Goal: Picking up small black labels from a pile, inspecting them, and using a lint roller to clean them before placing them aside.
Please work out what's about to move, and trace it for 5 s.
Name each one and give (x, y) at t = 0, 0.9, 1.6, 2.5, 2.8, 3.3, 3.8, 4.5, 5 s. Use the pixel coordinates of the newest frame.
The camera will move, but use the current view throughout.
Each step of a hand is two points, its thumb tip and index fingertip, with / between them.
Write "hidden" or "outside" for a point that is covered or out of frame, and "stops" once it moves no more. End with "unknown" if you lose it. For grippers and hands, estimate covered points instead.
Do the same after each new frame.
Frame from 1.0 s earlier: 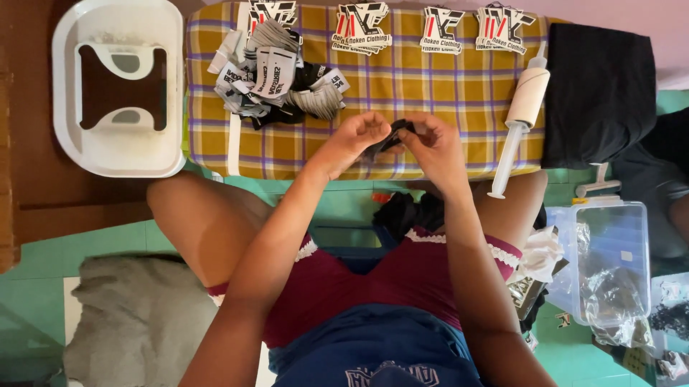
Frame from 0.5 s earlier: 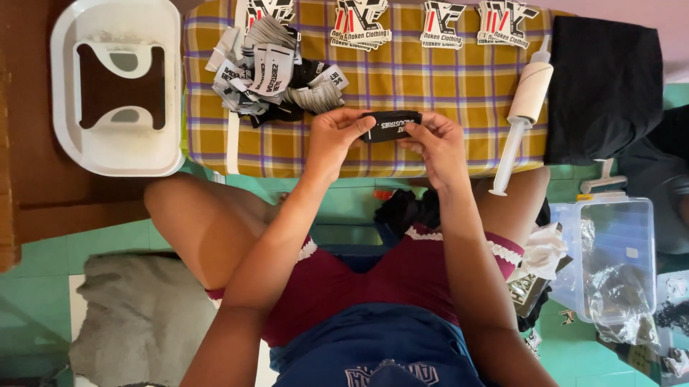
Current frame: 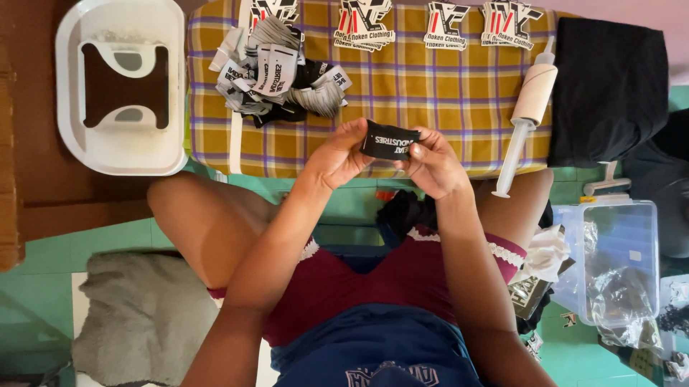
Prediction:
small stack of black labels with white lettering: (390, 142) (397, 114) (404, 120) (394, 134) (393, 138) (394, 148) (399, 125) (423, 56) (414, 61)
left hand: (368, 118)/(376, 128) (382, 111)/(366, 96) (410, 143)/(396, 122) (398, 125)/(389, 131) (405, 134)/(392, 139) (413, 145)/(397, 151) (409, 136)/(398, 121) (409, 49)/(401, 45) (400, 49)/(398, 47)
right hand: (407, 148)/(401, 138) (418, 125)/(415, 119) (392, 135)/(408, 122) (403, 133)/(404, 122) (400, 133)/(411, 102) (402, 141)/(405, 104) (418, 118)/(416, 103) (447, 57)/(443, 44) (436, 53)/(443, 42)

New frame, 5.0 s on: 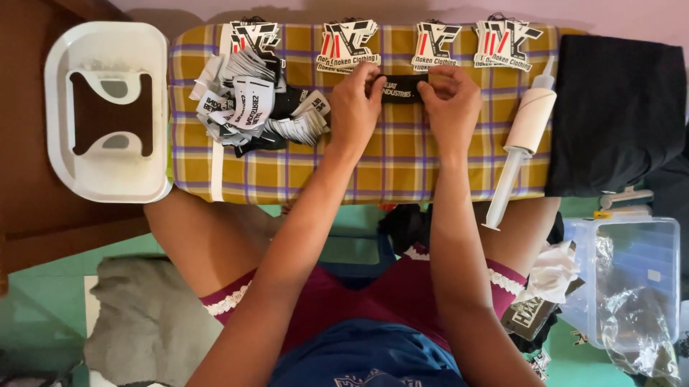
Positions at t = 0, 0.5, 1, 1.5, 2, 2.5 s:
left hand: (384, 79)/(382, 77) (398, 97)/(396, 86) (396, 99)/(394, 84) (395, 98)/(394, 84) (323, 126)/(323, 113) (260, 130)/(257, 127)
right hand: (421, 83)/(428, 72) (413, 89)/(414, 79) (412, 96)/(419, 87) (424, 92)/(425, 88) (436, 85)/(436, 80) (426, 91)/(422, 89)

